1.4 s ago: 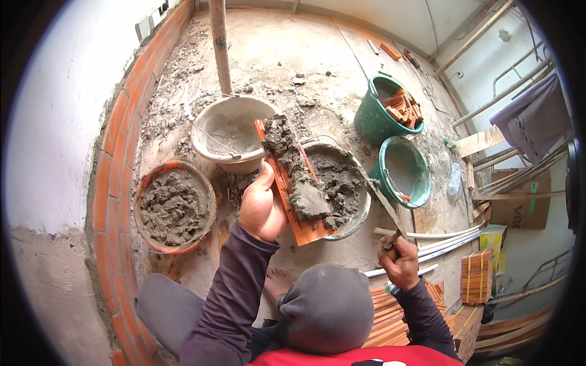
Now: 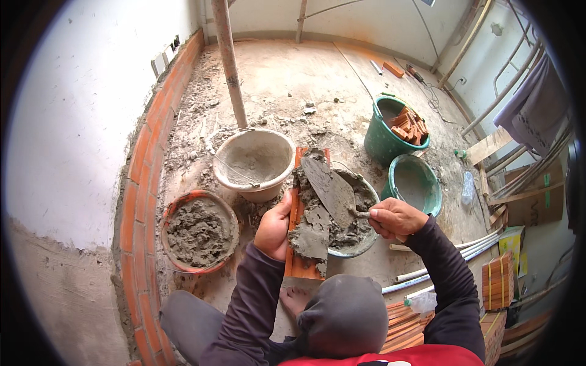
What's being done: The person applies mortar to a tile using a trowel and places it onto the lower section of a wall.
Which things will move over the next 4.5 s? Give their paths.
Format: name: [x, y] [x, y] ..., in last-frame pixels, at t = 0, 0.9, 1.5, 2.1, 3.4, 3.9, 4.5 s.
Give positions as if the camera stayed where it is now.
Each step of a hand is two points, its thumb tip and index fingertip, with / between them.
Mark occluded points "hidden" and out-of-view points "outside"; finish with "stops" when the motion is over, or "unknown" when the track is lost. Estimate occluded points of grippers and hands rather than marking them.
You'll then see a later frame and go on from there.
orange clay tile with mortar: [309, 212] [252, 198] [257, 199] [257, 200] [273, 200] [264, 202] [262, 206]
metal trowel with wooden handle: [337, 197] [364, 214] [362, 230] [376, 228] [376, 220] [359, 225] [346, 238]
left hand: [285, 192]/[308, 184] [223, 185]/[239, 173] [227, 186]/[247, 172] [228, 187]/[247, 173] [246, 195]/[263, 179] [241, 207]/[257, 184] [236, 208]/[254, 186]
right hand: [371, 212]/[384, 230] [389, 220]/[394, 222] [387, 238]/[392, 239] [400, 232]/[404, 230] [405, 247]/[403, 252] [365, 274]/[366, 259] [352, 268]/[350, 252]

